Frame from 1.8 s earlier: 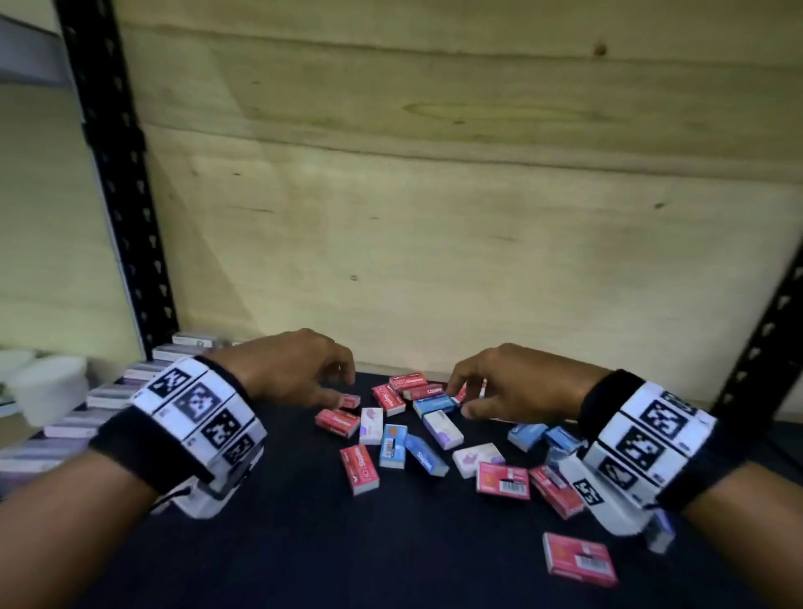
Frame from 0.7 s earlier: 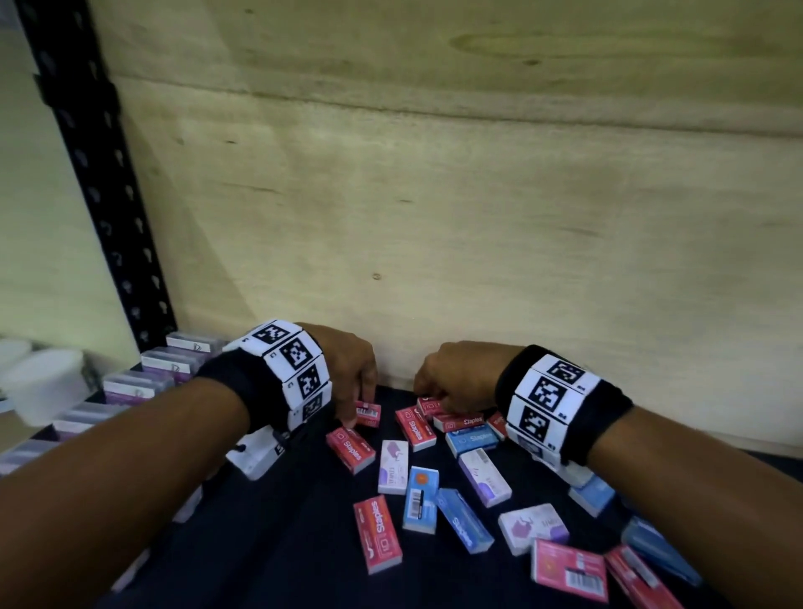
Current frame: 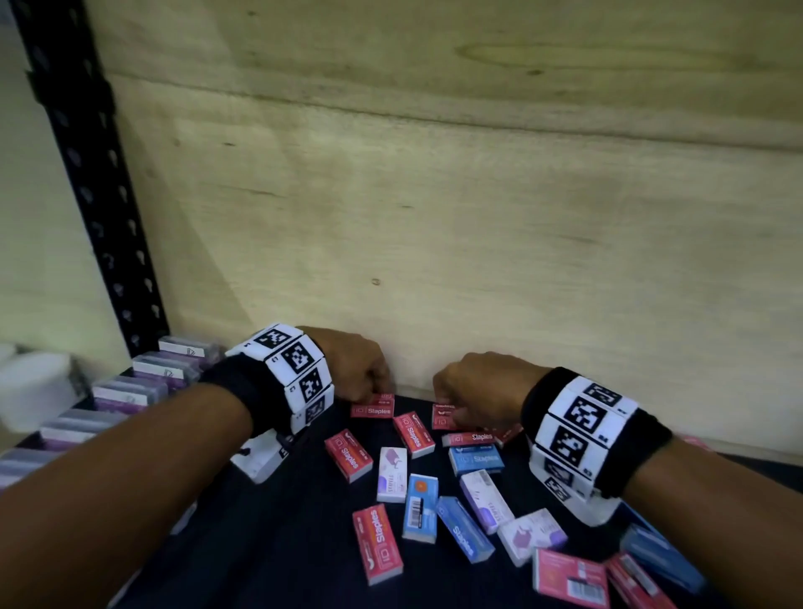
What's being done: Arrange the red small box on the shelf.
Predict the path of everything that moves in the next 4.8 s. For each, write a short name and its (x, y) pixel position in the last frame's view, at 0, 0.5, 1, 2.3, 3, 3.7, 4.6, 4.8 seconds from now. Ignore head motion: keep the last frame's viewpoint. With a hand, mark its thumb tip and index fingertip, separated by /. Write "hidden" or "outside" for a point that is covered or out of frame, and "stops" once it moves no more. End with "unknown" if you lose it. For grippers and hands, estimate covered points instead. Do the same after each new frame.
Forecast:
small red staples box: (373, 407) (371, 392) stops
small red staples box: (445, 417) (418, 399) stops
small red staples box: (349, 455) (349, 455) (349, 455) (351, 444) (371, 413) stops
small red staples box: (414, 434) (414, 434) (414, 434) (405, 433) (411, 417) (422, 432) stops
left hand: (370, 394)/(393, 395) (354, 388)/(371, 379) (360, 389)/(375, 381) (335, 442)/(344, 420) (355, 404)/(353, 389) (365, 425)/(356, 393) (393, 476)/(392, 449) (393, 482)/(389, 443)
right hand: (451, 415)/(446, 402) (432, 385)/(430, 385) (427, 391)/(422, 382) (413, 434)/(433, 426) (434, 414)/(436, 403) (473, 456)/(471, 441) (486, 526)/(444, 474) (488, 528)/(446, 472)

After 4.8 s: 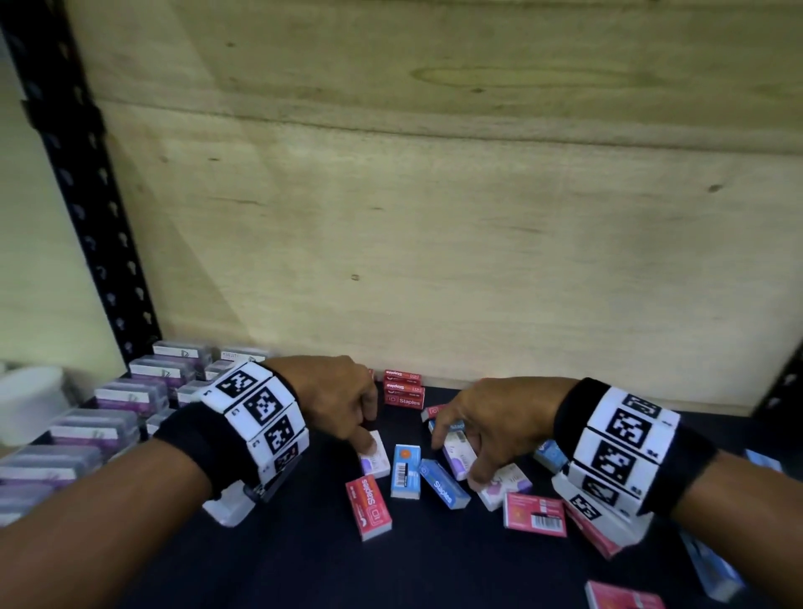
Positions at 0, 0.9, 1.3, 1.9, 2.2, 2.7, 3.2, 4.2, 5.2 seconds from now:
small red staples box: hidden (480, 398) (480, 398) (480, 398) (480, 398) (480, 398) (480, 398) (490, 394) (358, 396)
small red staples box: (633, 408) (633, 408) (633, 408) (633, 408) (633, 408) (633, 408) (633, 408) (630, 405) (454, 383)
small white and purple box: (374, 455) (413, 415) (600, 433) (777, 530) (778, 539) (770, 527) (770, 527) (770, 527) hidden
small white and purple box: (459, 455) (516, 418) (727, 421) outside outside outside outside hidden hidden
left hand: (380, 450)/(375, 420) (425, 427)/(421, 393) (621, 447)/(610, 409) outside/(792, 498) outside/(787, 503) (720, 484)/(708, 444) (508, 405)/(501, 387) (487, 411)/(479, 385) (370, 405)/(356, 378)
right hand: (463, 479)/(427, 439) (524, 415)/(498, 412) (751, 419)/(750, 426) outside outside outside (656, 422)/(636, 395) (641, 420)/(620, 403) (452, 372)/(460, 385)

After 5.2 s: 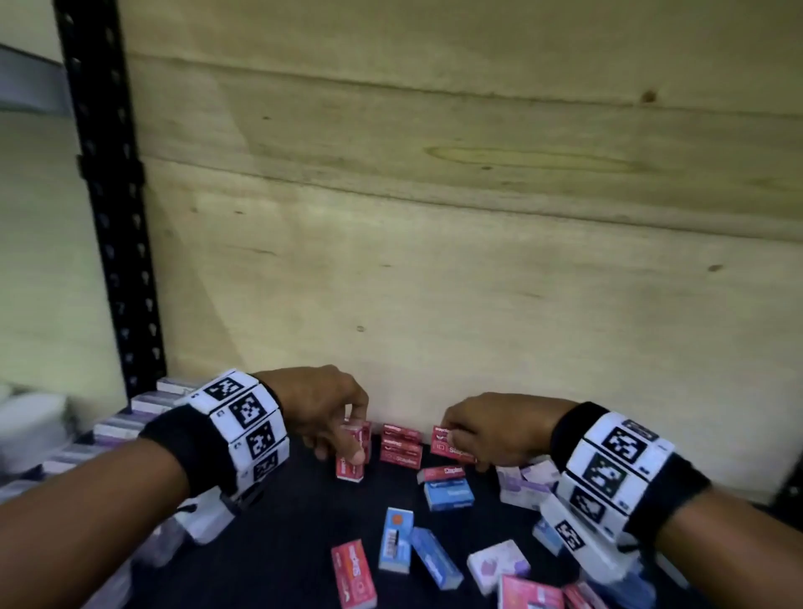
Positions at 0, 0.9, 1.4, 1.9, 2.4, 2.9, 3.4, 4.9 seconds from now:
small red staples box: (353, 452) (312, 466) (325, 473) (336, 467) (341, 464) stops
small red staples box: (452, 445) (379, 475) (387, 473) (393, 472) (401, 476) (397, 473) (394, 473) (391, 473)
small red staples box: (354, 574) (354, 574) (354, 574) (354, 574) (354, 574) (354, 574) (354, 574) (326, 552)
left hand: (364, 462)/(352, 432) (298, 461)/(306, 444) (311, 467)/(319, 455) (323, 456)/(324, 443) (325, 455)/(327, 444) (324, 462)/(316, 450) (322, 462)/(320, 455) (311, 572)/(329, 521)
right hand: (451, 433)/(458, 448) (382, 468)/(387, 466) (404, 469)/(409, 465) (408, 470)/(413, 466) (416, 475)/(425, 472) (412, 470)/(424, 471) (412, 473)/(421, 465) (436, 469)/(426, 459)

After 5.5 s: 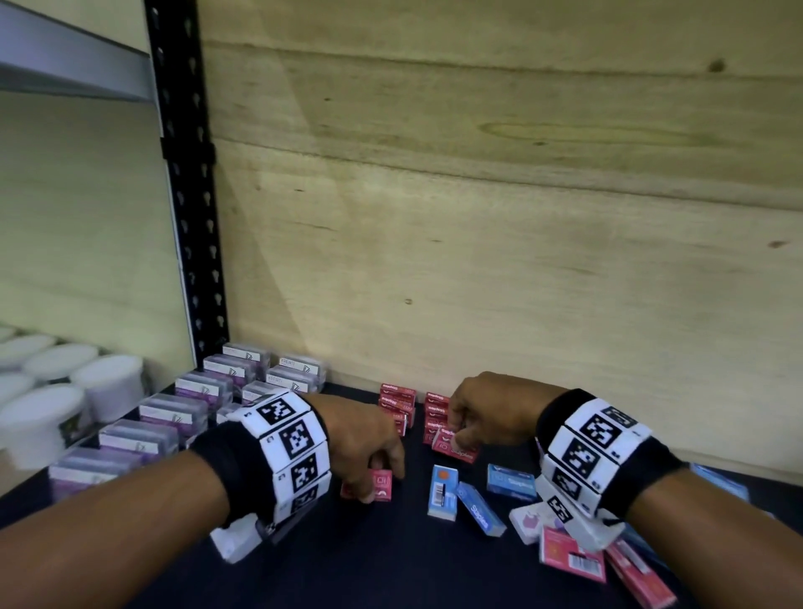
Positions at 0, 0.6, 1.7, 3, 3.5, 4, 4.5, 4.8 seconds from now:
small red staples box: (371, 485) (388, 443) (380, 450) (377, 448) hidden hidden hidden hidden
small blue box with orange sticker: (443, 492) (443, 492) (443, 492) (443, 492) (445, 491) (444, 493) (436, 504) (501, 545)
small blue staples box: (481, 509) (481, 509) (481, 509) (481, 509) (481, 509) (476, 511) (505, 480) (587, 493)
left hand: (375, 497)/(408, 474) (390, 441)/(406, 425) (370, 425)/(374, 418) (415, 439)/(415, 422) (449, 509)/(438, 460) (444, 512)/(437, 462) (439, 525)/(432, 477) (505, 569)/(493, 509)
right hand: (452, 443)/(456, 437) (441, 447)/(444, 440) (436, 413)/(440, 411) (430, 399)/(434, 396) (498, 506)/(485, 466) (494, 543)/(468, 487) (509, 508)/(510, 469) (597, 526)/(585, 473)

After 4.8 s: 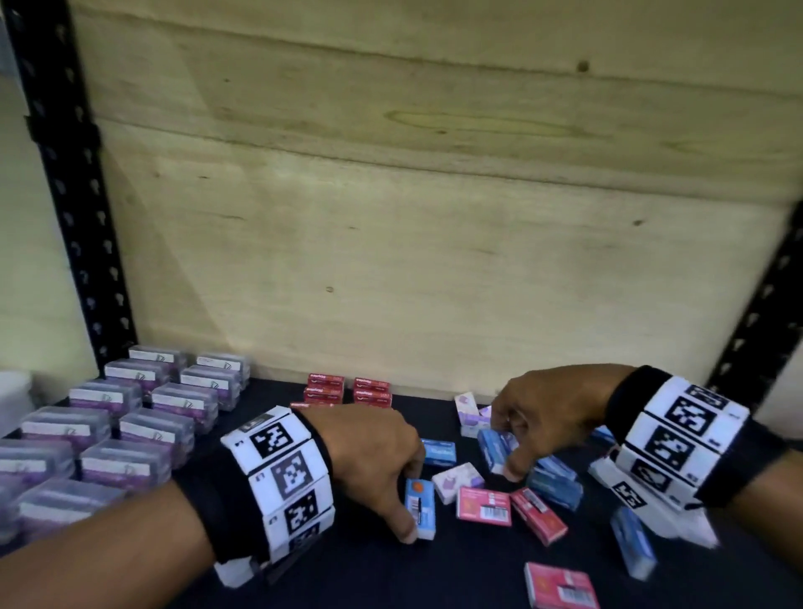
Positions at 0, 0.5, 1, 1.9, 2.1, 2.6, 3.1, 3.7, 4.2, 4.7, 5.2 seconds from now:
small red staples box: (483, 506) (483, 506) (483, 506) (497, 506) (484, 495) (344, 487) (292, 485) (297, 470) (297, 470) (298, 469) (304, 460)
small red staples box: (538, 515) (538, 515) (538, 515) (532, 507) (526, 506) (410, 470) (367, 471) (366, 463) (377, 454) (355, 460) (356, 459)
small blue box with orange sticker: (420, 509) (486, 565) (499, 579) stops
small blue staples box: (494, 451) (592, 509) (600, 543) (607, 550) stops
left hand: (421, 528)/(413, 477) (497, 602)/(456, 527) (504, 542)/(468, 500) (494, 521)/(460, 495) (478, 506)/(446, 489) (337, 496)/(316, 483) (276, 515)/(279, 466) (281, 461)/(285, 465) (280, 455)/(275, 469) (281, 465)/(281, 460) (280, 455)/(286, 443)
right hand: (500, 477)/(494, 434) (599, 544)/(572, 470) (614, 581)/(584, 504) (534, 539)/(587, 516) (539, 532)/(580, 506) (420, 489)/(446, 480) (373, 467)/(404, 472) (370, 459)/(397, 460) (383, 453)/(393, 436) (344, 465)/(361, 450) (364, 467)/(359, 444)

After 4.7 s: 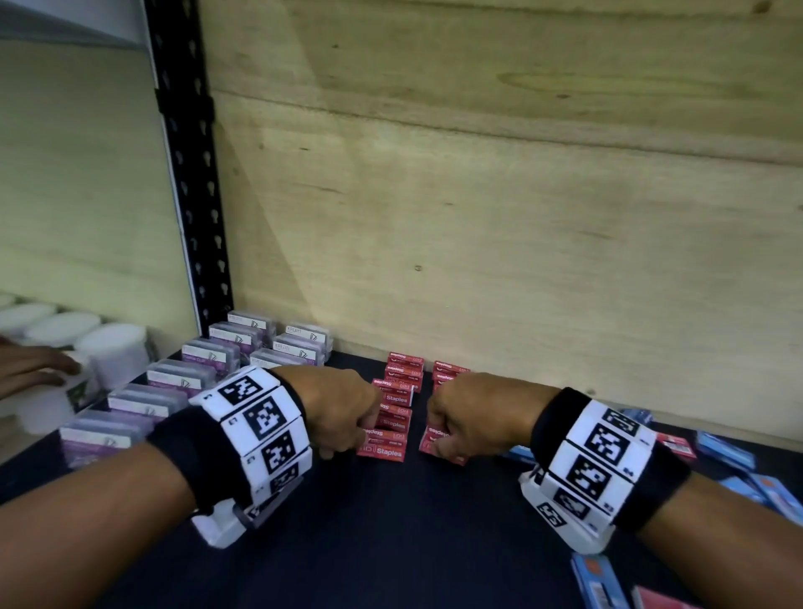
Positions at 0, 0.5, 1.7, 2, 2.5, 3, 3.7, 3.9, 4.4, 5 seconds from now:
small red staples box: (662, 600) (662, 600) (662, 600) outside (674, 578) (576, 483) (362, 470) (363, 468) (371, 469) (377, 461)
small red staples box: (674, 446) (674, 446) (674, 446) (679, 453) (691, 450) (680, 429) (465, 484) (458, 483) (450, 478) (447, 476)
left hand: (368, 439)/(368, 435) (368, 430)/(373, 418) outside/(652, 582) outside/(654, 578) (681, 557)/(660, 552) (573, 460)/(565, 467) (359, 456)/(359, 458) (359, 453)/(359, 456) (363, 479)/(368, 452) (370, 454)/(371, 440)
right hand: (430, 448)/(445, 436) (450, 454)/(444, 429) (690, 469)/(675, 433) (689, 468)/(683, 438) (718, 444)/(708, 448) (686, 413)/(694, 435) (484, 467)/(492, 477) (491, 472)/(489, 480) (485, 484)/(480, 477) (478, 485)/(471, 478)

